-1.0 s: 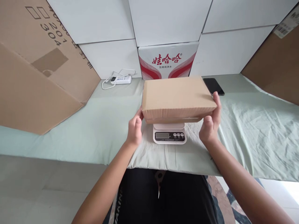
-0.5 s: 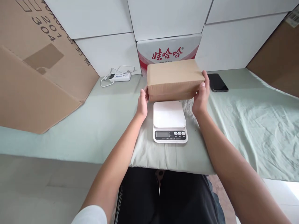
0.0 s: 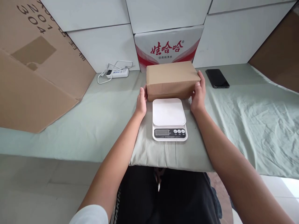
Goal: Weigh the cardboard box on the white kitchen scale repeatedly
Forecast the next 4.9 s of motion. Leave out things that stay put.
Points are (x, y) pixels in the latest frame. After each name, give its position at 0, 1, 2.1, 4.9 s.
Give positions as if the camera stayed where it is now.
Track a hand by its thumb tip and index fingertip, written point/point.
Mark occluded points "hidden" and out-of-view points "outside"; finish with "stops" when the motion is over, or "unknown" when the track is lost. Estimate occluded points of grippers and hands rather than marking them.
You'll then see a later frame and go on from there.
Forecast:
left hand: (139, 85)/(149, 81) (133, 85)/(142, 81) unknown
right hand: (196, 86)/(197, 72) (202, 81)/(198, 75) (200, 82)/(195, 77) unknown

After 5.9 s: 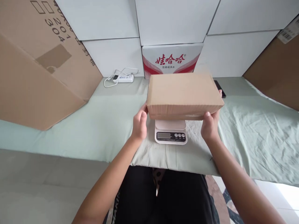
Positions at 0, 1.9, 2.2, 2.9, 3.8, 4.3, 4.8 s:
small brown cardboard box: (183, 96) (173, 83) (172, 86) stops
left hand: (143, 109)/(153, 100) (146, 88)/(151, 86) (147, 89)/(151, 89) (135, 89)/(139, 86) (130, 88)/(142, 86) (129, 87)/(142, 86) unknown
right hand: (205, 111)/(209, 92) (191, 93)/(197, 77) (190, 92)/(196, 80) (196, 92)/(203, 80) (198, 90)/(195, 84) (200, 89)/(195, 85) (197, 89)/(192, 86)

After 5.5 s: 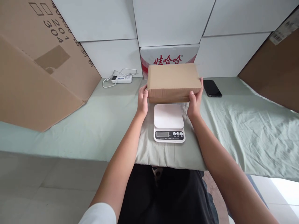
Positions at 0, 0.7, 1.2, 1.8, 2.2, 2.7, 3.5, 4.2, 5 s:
small brown cardboard box: (173, 83) (174, 104) (174, 104) (175, 104) (175, 104) (175, 78) (172, 89) stops
left hand: (146, 90)/(149, 86) (144, 115)/(146, 105) (143, 115)/(146, 105) (143, 116)/(147, 107) (145, 116)/(148, 107) (148, 87)/(151, 83) (151, 96)/(152, 90) (151, 96)/(152, 90) (142, 91)/(141, 87)
right hand: (191, 93)/(199, 78) (195, 116)/(203, 96) (196, 118)/(205, 99) (197, 118)/(200, 104) (197, 117)/(200, 101) (190, 90)/(199, 75) (185, 97)/(192, 86) (185, 97)/(192, 85) (190, 94)/(197, 85)

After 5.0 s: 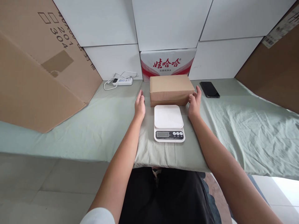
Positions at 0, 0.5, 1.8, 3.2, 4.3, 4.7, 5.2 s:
small brown cardboard box: (171, 90) (171, 90) (174, 102) (173, 105) (170, 85) (169, 90) (169, 91)
left hand: (142, 93)/(141, 89) (148, 96)/(146, 91) (145, 113)/(148, 106) (142, 116)/(144, 108) (145, 90)/(149, 88) (146, 92)/(150, 93) (138, 91)/(142, 90)
right hand: (189, 95)/(195, 86) (187, 95)/(189, 87) (190, 117)/(206, 97) (197, 118)/(208, 99) (186, 93)/(192, 78) (183, 95)/(189, 83) (192, 94)/(196, 86)

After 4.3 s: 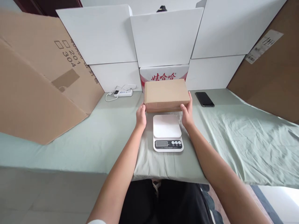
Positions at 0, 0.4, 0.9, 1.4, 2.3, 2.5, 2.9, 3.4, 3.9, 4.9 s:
left hand: (143, 101)/(147, 98) (145, 103)/(149, 103) (137, 101)/(141, 100) (143, 102)/(148, 102) (144, 105)/(148, 102) (144, 104)/(148, 102) (144, 103)/(148, 102) (145, 103)/(150, 103) (145, 104)/(150, 104) (144, 102)/(149, 101)
right hand: (181, 103)/(186, 89) (179, 105)/(184, 94) (187, 104)/(191, 96) (181, 106)/(182, 98) (181, 105)/(180, 96) (181, 105)/(181, 96) (181, 105)/(182, 96) (180, 105)/(182, 97) (180, 105)/(181, 96) (183, 103)/(185, 91)

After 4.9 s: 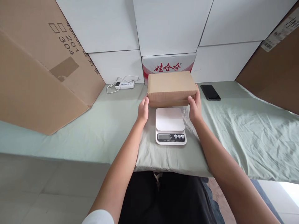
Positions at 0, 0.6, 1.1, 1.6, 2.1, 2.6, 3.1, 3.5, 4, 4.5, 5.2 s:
small brown cardboard box: (171, 89) (174, 105) (176, 108) (176, 107) (176, 107) (176, 107) (176, 108) (175, 108) (175, 108) (175, 80) (171, 93)
left hand: (147, 95)/(152, 94) (144, 121)/(150, 115) (142, 120)/(149, 113) (125, 116)/(130, 106) (129, 117)/(137, 107) (140, 118)/(149, 110) (138, 117)/(147, 113) (141, 118)/(146, 115) (148, 119)/(150, 116) (148, 89)/(150, 95) (152, 99)/(145, 108)
right hand: (189, 96)/(191, 84) (193, 124)/(206, 103) (194, 123)/(204, 104) (219, 118)/(227, 101) (211, 117)/(212, 102) (205, 121)/(206, 103) (203, 120)/(203, 103) (201, 120)/(202, 103) (195, 122)/(203, 103) (194, 91)/(203, 72) (181, 100)/(190, 88)

